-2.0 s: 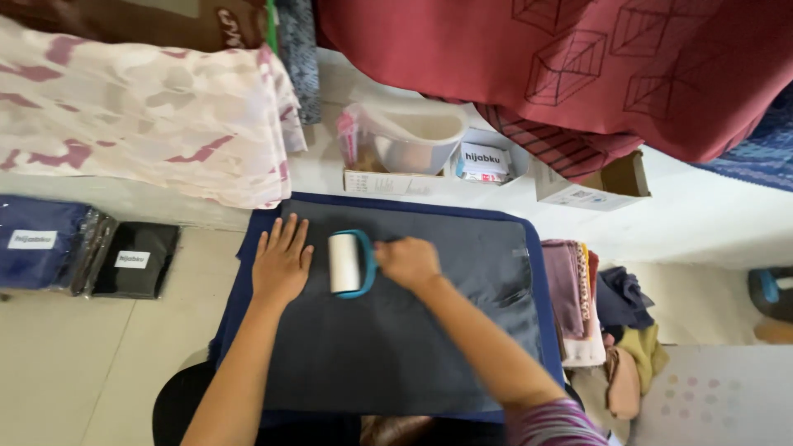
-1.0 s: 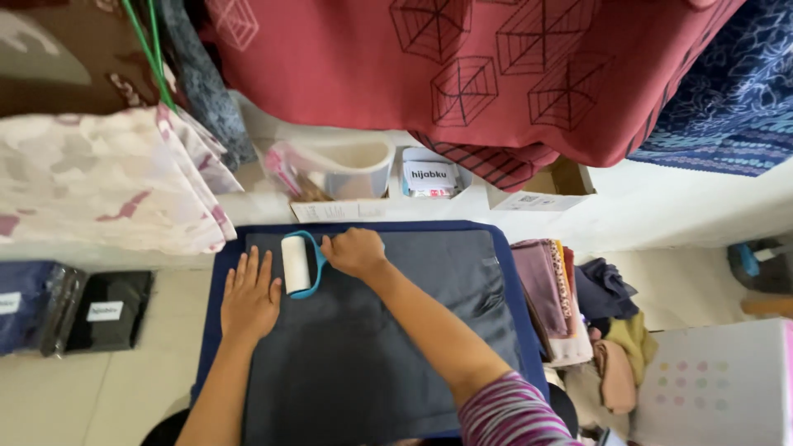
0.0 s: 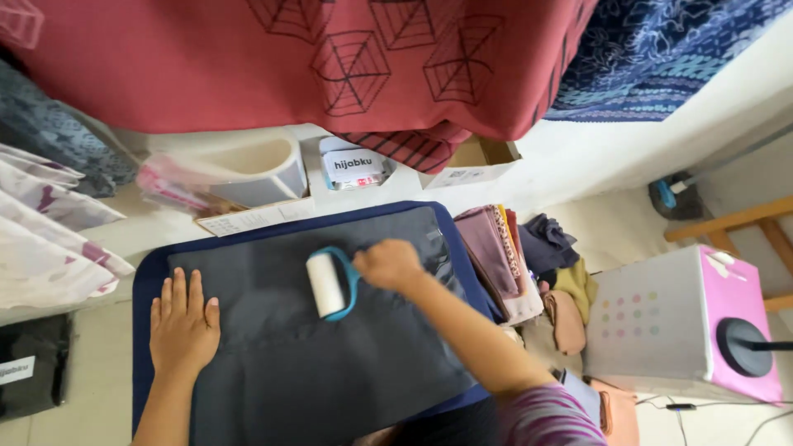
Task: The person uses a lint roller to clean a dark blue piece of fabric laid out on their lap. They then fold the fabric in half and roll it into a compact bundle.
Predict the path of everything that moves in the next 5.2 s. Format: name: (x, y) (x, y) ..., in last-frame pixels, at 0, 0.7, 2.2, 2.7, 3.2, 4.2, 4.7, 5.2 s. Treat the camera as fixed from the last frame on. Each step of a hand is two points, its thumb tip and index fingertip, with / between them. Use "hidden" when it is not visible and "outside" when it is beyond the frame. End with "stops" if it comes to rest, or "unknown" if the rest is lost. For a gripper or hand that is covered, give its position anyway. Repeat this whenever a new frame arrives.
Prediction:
blue-handled lint roller: (338, 280) (491, 256) (499, 158) (492, 167) stops
dark blue-gray fabric: (325, 332) (325, 332) (325, 332) (325, 332) (325, 332) (318, 331) (316, 314) (316, 313)
left hand: (213, 300)/(195, 271) (214, 301)/(195, 272) (213, 300)/(193, 272) (213, 300)/(193, 273) (243, 332)/(231, 300) outside (161, 391)/(175, 391) (183, 392)/(181, 389)
right hand: (363, 253)/(384, 265) (516, 235)/(535, 259) (512, 157)/(504, 155) (508, 165)/(496, 175) (409, 297)/(402, 278) (484, 377)/(479, 373) (470, 318)/(468, 320) (467, 327)/(467, 318)

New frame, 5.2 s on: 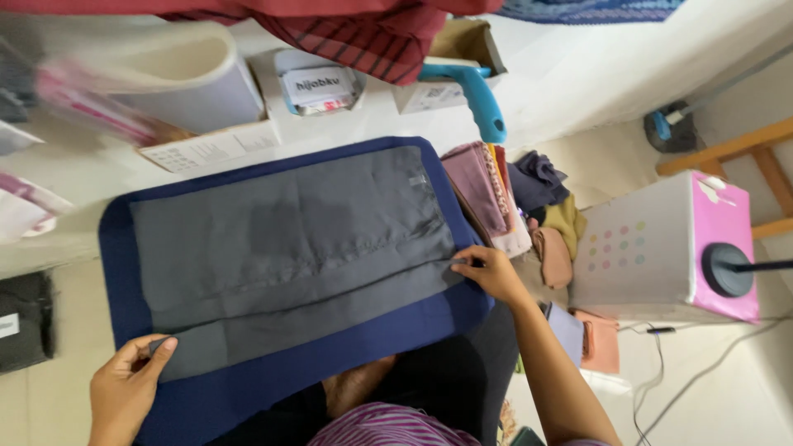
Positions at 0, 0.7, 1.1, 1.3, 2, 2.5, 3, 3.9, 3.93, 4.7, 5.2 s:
dark blue-gray fabric: (297, 260) (290, 229) (289, 227) (289, 227) (296, 223) stops
left hand: (168, 343)/(167, 340) (143, 219)/(134, 226) (143, 212)/(129, 225) (145, 211)/(132, 225) (282, 244)/(276, 216) (220, 245)/(181, 213) (264, 224)/(243, 193) (287, 241)/(274, 211) (301, 246)/(291, 213) (166, 278)/(124, 256) (137, 300)/(122, 286)
right hand: (453, 267)/(453, 258) (412, 153)/(418, 155) (411, 152)/(417, 156) (412, 152)/(417, 155) (294, 247)/(281, 216) (389, 181)/(396, 155) (303, 211)/(294, 179) (312, 240)/(305, 208) (303, 249)/(294, 217) (474, 182)/(471, 168) (477, 94)/(466, 56)

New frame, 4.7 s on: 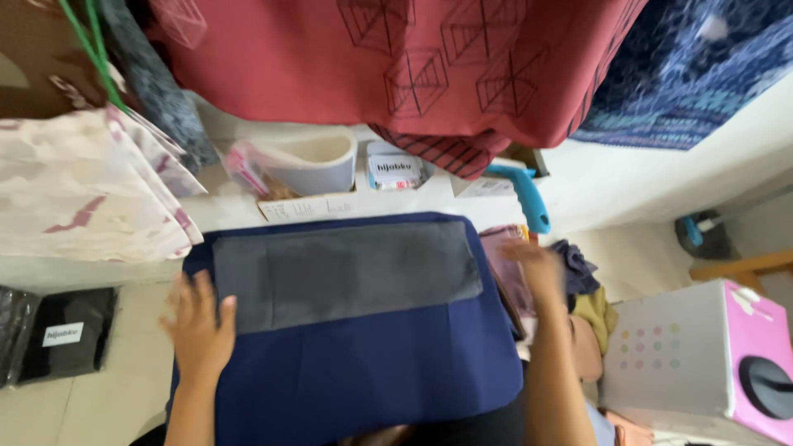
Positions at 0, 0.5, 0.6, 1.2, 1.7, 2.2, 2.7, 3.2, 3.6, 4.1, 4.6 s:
blue-handled lint roller: (520, 180) (521, 171) (542, 169) (317, 300) (351, 286) (469, 269) (287, 302) (438, 248) (355, 261) (322, 249) (460, 236)
left hand: (230, 303)/(202, 278) (204, 318)/(194, 304) (205, 320)/(200, 310) (217, 313)/(208, 329) (219, 311)/(213, 325) (216, 308)/(204, 316) (251, 273)/(247, 251) (256, 275)/(248, 250) (254, 276)/(245, 249) (248, 278)/(244, 250) (247, 276)/(244, 251)
right hand: (511, 256)/(509, 244) (524, 183)/(517, 154) (553, 191)/(546, 161) (321, 298)/(330, 282) (359, 278)/(375, 283) (481, 264)/(501, 278) (290, 288)/(321, 291) (444, 239)/(460, 254) (367, 248)/(388, 260) (330, 234)/(350, 245) (470, 222)/(484, 240)

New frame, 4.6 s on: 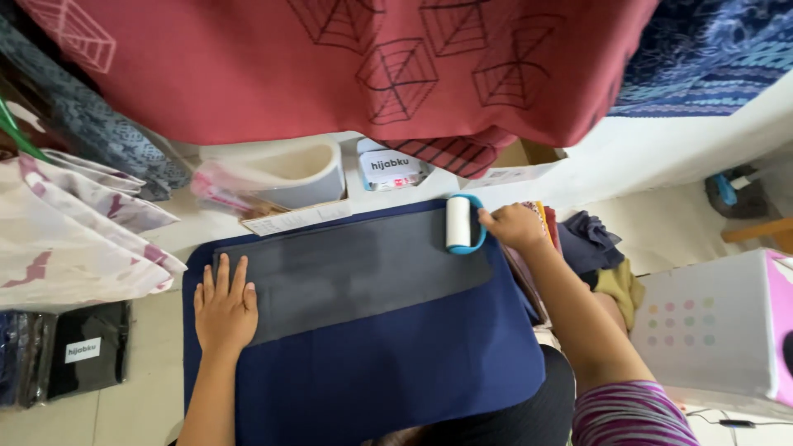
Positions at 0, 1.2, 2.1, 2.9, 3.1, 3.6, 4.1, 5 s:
blue-handled lint roller: (470, 223) (445, 256) (350, 297) (513, 250) (539, 209) (535, 169) (542, 164) (533, 162)
left hand: (250, 287)/(244, 260) (251, 285)/(244, 259) (249, 283)/(243, 255) (247, 284)/(241, 255) (248, 283)/(241, 254) (251, 284)/(242, 254) (251, 285)/(232, 260) (312, 293)/(308, 265)
right hand: (478, 210)/(495, 226) (450, 242)/(472, 258) (355, 277)/(385, 288) (528, 228)/(561, 251) (580, 183)/(579, 223) (550, 157)/(530, 178) (556, 193)/(552, 176) (314, 309)/(303, 279)

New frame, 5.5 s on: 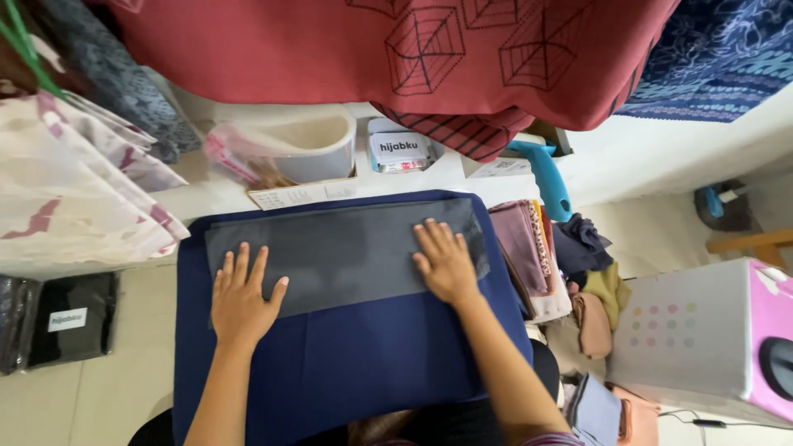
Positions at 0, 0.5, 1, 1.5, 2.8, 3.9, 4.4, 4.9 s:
dark blue-gray fabric: (347, 256) (347, 256) (347, 256) (347, 256) (328, 258) (296, 261) (296, 263) (286, 265)
left hand: (284, 283)/(264, 251) (286, 276)/(249, 247) (315, 251)/(294, 222) (271, 248)/(234, 225) (247, 223)/(289, 224) (230, 276)/(220, 242) (332, 227)/(328, 207) (354, 216)/(344, 209)
right hand: (416, 257)/(416, 228) (437, 241)/(444, 213) (363, 242)/(364, 209) (440, 218)/(453, 194) (383, 244)/(389, 239) (360, 298)/(348, 275) (360, 293)/(370, 295) (357, 293)/(363, 298)

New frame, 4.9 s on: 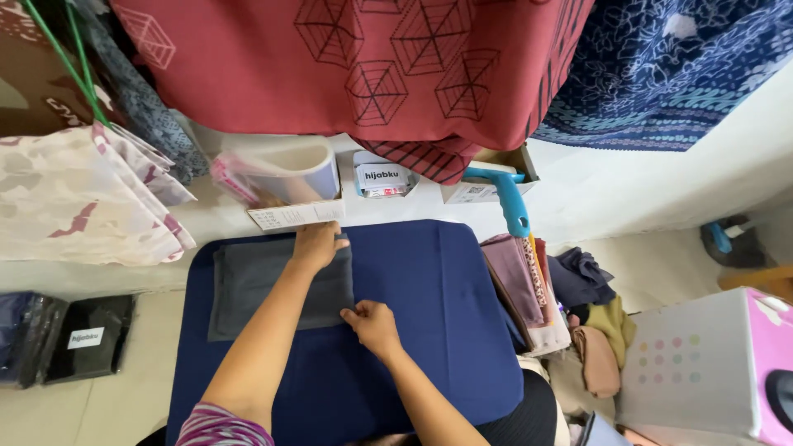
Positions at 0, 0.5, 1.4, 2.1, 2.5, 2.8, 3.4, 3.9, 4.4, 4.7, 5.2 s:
blue-handled lint roller: (503, 185) (503, 185) (503, 185) (503, 185) (501, 158) (494, 165) (419, 314) (453, 306) (442, 303) (407, 278) (429, 268)
dark blue-gray fabric: (283, 286) (373, 301) stops
left hand: (346, 240)/(338, 234) (433, 256)/(423, 247) (375, 295)/(358, 265) (375, 295)/(358, 265) (375, 297)/(357, 267) (375, 296)/(358, 267) (374, 296)/(358, 266) (367, 294)/(356, 267) stops
right hand: (346, 312)/(352, 318) (442, 329)/(445, 336) (400, 278)/(416, 248) (455, 271)/(463, 261) (498, 166)/(527, 158) (503, 178)/(517, 178) (436, 296)/(449, 294) (468, 292)/(486, 302) (458, 289)/(478, 303) (427, 261)/(444, 271) (444, 249)/(462, 263)

